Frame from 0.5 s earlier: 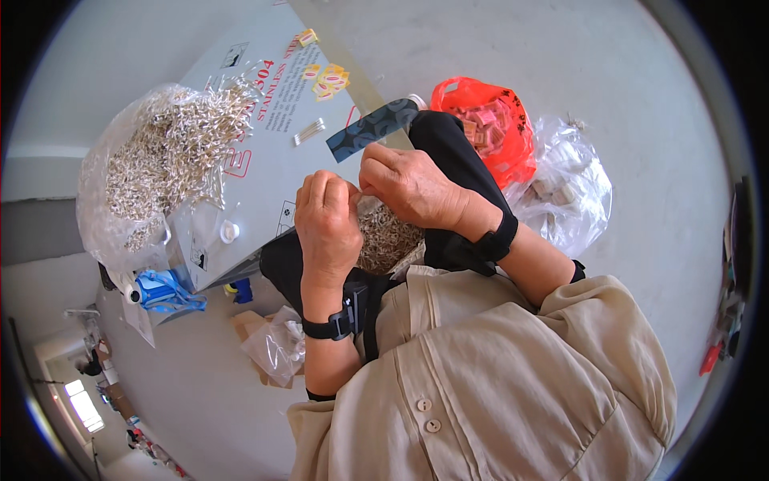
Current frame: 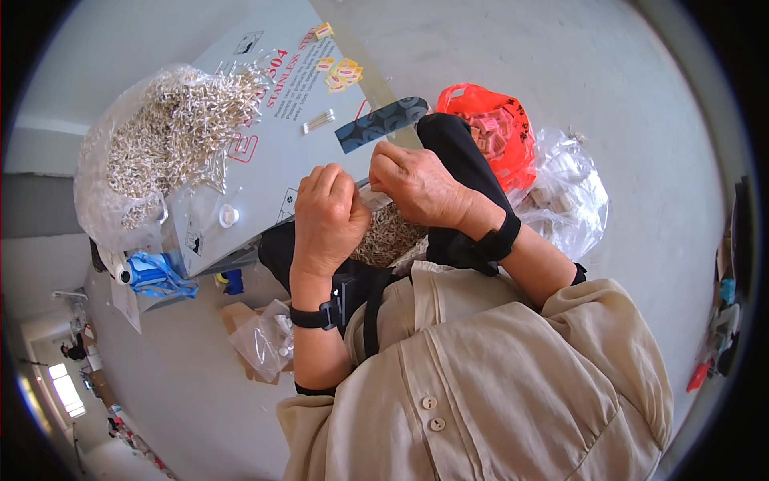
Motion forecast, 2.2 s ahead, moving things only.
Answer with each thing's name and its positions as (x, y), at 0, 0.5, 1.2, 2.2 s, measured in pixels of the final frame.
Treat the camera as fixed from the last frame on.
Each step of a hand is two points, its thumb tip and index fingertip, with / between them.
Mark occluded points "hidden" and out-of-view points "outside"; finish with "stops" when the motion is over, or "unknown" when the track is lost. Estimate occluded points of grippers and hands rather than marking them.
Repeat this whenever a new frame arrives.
small clear packet of cotton swabs with yellow label: (371, 196) (368, 170) (372, 159) (375, 149)
left hand: (350, 198)/(348, 197) (355, 178)/(346, 164) (360, 160)/(362, 156) (378, 180)/(367, 172)
right hand: (380, 188)/(383, 177) (382, 158)/(384, 153) (374, 157)/(373, 152) (377, 151)/(372, 146)

